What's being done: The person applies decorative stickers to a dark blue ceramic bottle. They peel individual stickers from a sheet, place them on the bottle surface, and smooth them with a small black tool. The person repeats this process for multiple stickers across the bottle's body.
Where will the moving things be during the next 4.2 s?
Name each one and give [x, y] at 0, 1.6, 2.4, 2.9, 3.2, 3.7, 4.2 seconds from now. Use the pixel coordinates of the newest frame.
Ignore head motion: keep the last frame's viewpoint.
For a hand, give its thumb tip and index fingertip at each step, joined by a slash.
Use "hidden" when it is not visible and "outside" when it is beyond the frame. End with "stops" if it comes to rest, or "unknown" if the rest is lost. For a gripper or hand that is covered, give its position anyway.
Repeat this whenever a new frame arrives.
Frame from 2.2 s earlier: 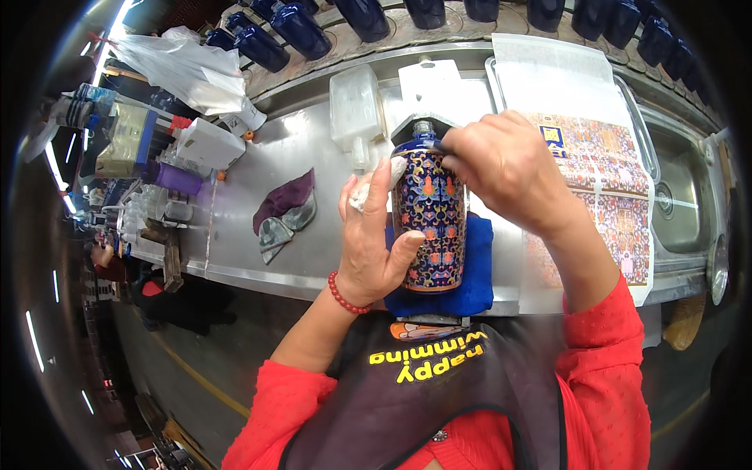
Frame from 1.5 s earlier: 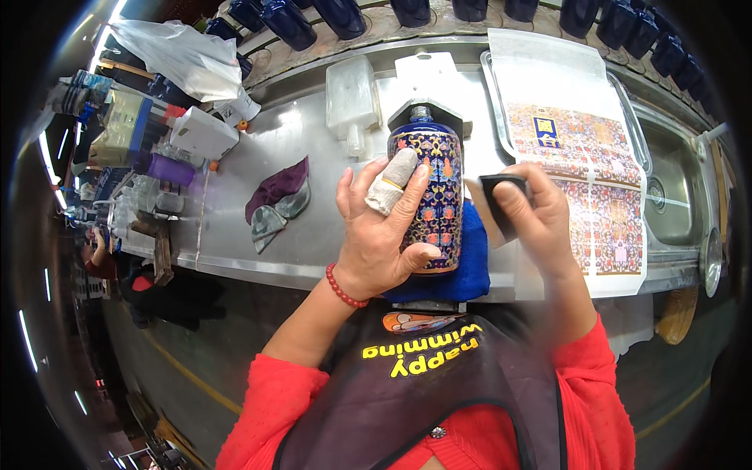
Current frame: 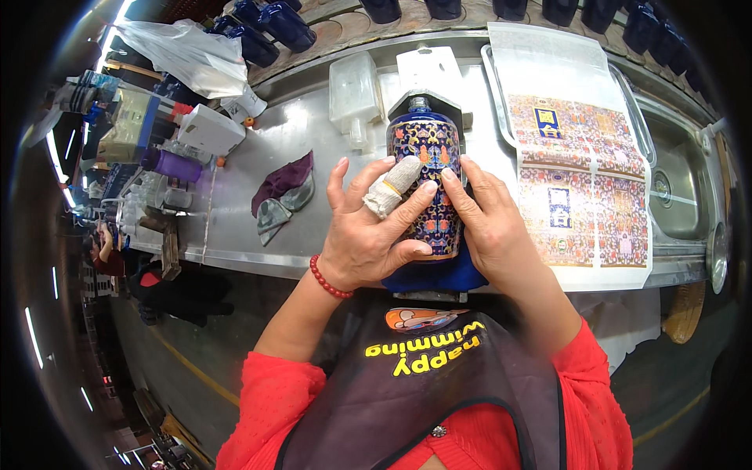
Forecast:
right hand: [467, 215]/[444, 173] [477, 216]/[463, 177] [479, 218]/[464, 179] [479, 219]/[463, 180] [466, 225]/[455, 178] [447, 238]/[438, 187] [445, 236]/[435, 184]

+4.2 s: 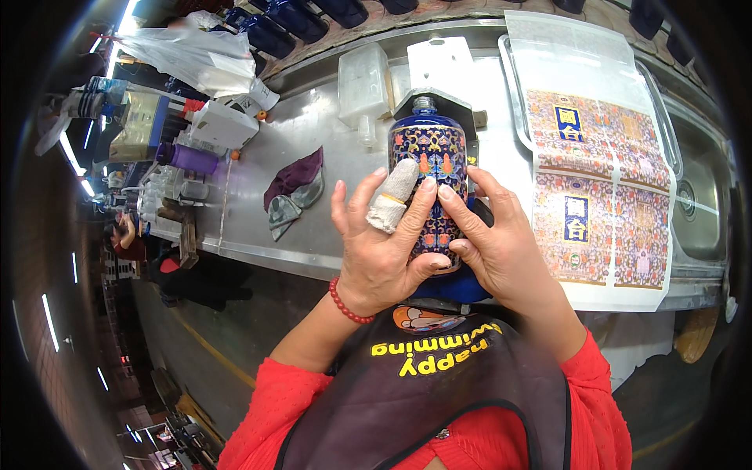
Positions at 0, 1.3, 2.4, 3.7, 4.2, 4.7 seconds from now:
left hand: [453, 262]/[428, 185] [440, 291]/[421, 227] [450, 269]/[425, 191] [456, 263]/[436, 196] [447, 268]/[431, 207] [460, 265]/[441, 194]
right hand: [451, 245]/[439, 192] [462, 288]/[447, 245] [457, 243]/[449, 192] [456, 248]/[454, 197] stops

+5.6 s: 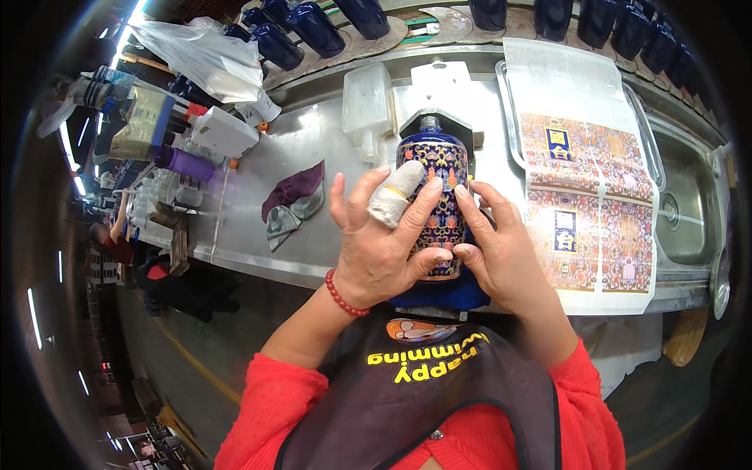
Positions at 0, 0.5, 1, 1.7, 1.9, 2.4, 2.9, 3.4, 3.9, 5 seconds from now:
small black scraper tool: hidden hidden hidden hidden [486, 218] [453, 188] [430, 275] [497, 202] hidden [486, 259]
left hand: [453, 254]/[435, 183] [454, 210]/[445, 136] [448, 202]/[435, 150] [429, 258]/[404, 176] [437, 294]/[415, 220] [438, 276]/[403, 210] [442, 277]/[402, 204] [443, 282]/[431, 199] [445, 220]/[434, 151] [432, 286]/[411, 203]
right hand: [454, 247]/[457, 192] [455, 248]/[459, 189] [454, 248]/[459, 185] [459, 247]/[467, 190] [474, 232]/[480, 184] [436, 198]/[439, 178] [438, 278]/[423, 269] [495, 201]/[492, 179] [481, 192]/[452, 153] [478, 267]/[476, 245]

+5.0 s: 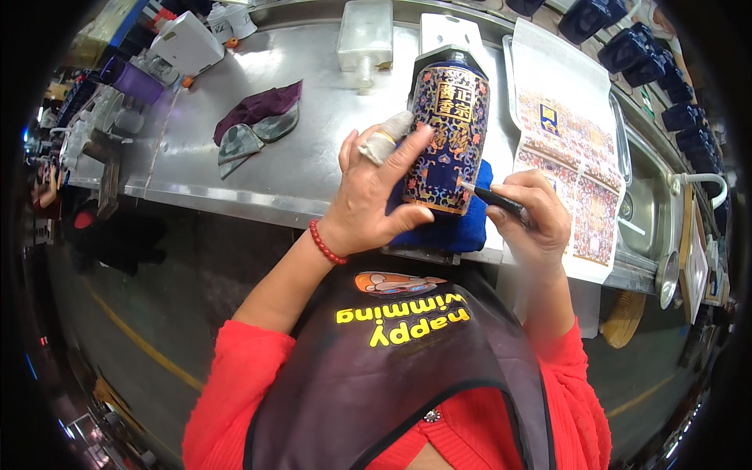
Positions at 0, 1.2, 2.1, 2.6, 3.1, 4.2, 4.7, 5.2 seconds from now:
small black scraper tool: [496, 201] [501, 205] [502, 164] [501, 142] [507, 155] hidden hidden hidden
left hand: [440, 221]/[428, 129] [431, 214]/[416, 121] [426, 196]/[402, 111] [432, 230]/[402, 133] [439, 227]/[410, 127] [439, 216]/[417, 130] [422, 198]/[408, 136] [426, 194]/[409, 132]
right hand: [482, 209]/[491, 184] [497, 212]/[508, 188] [447, 225]/[486, 147] [489, 152]/[501, 137] [496, 162]/[499, 146] [474, 228]/[438, 206] stops

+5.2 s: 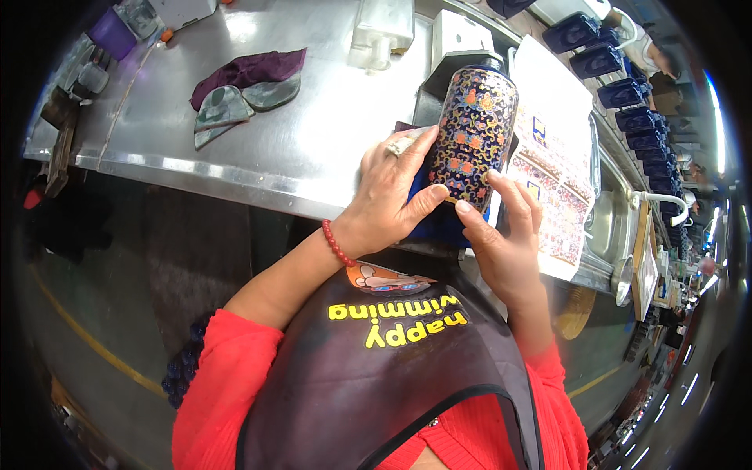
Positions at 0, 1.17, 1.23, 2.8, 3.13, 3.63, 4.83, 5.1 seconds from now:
small black scraper tool: hidden hidden hidden hidden [518, 206] [536, 97] stops
left hand: [444, 193]/[431, 127] [434, 212]/[423, 140] [430, 227]/[422, 157] [488, 203]/[482, 99] [481, 152]/[458, 77] [443, 223]/[448, 133] [451, 223]/[476, 148] [453, 224]/[476, 148]
right hand: [477, 227]/[458, 205] [477, 225]/[483, 193] [477, 224]/[481, 191] [467, 221]/[470, 201] [475, 221]/[489, 187] [507, 119]/[510, 94] [505, 127]/[504, 91] [499, 125]/[508, 91]

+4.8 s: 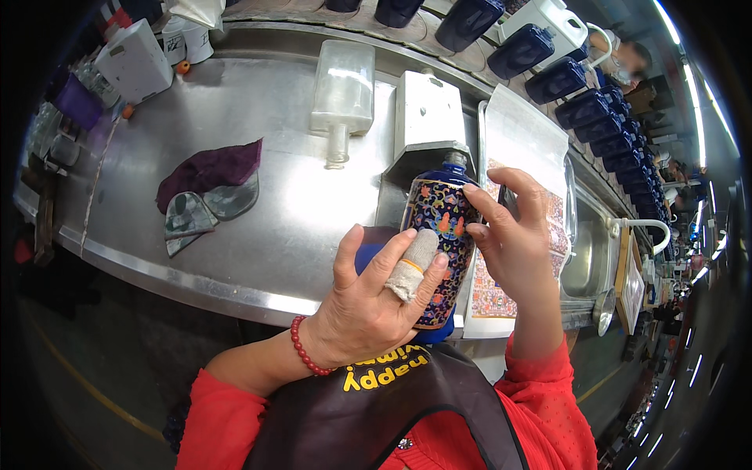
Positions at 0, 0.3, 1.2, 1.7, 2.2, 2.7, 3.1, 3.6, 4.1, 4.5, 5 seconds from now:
small black scraper tool: [504, 194] [505, 194] [505, 210] [433, 302] [505, 215] [502, 221] [462, 262] [460, 288] [470, 281] hidden hidden
left hand: [419, 321]/[439, 259] [421, 322]/[439, 259] [424, 321]/[434, 241] [426, 317]/[409, 233] [418, 319]/[412, 242] [414, 318]/[399, 239] [412, 318]/[388, 234] [406, 311]/[398, 251] [395, 321]/[380, 237] [410, 311]/[387, 228] [410, 331]/[410, 272]
right hand: [471, 224]/[469, 190] [465, 225]/[474, 190] [489, 216]/[505, 202] [445, 282]/[443, 267] [491, 206]/[497, 193] [491, 201]/[495, 190] [471, 244]/[477, 232] [466, 278]/[474, 263] [454, 291]/[470, 246] [421, 314]/[462, 238] [441, 305]/[463, 239]

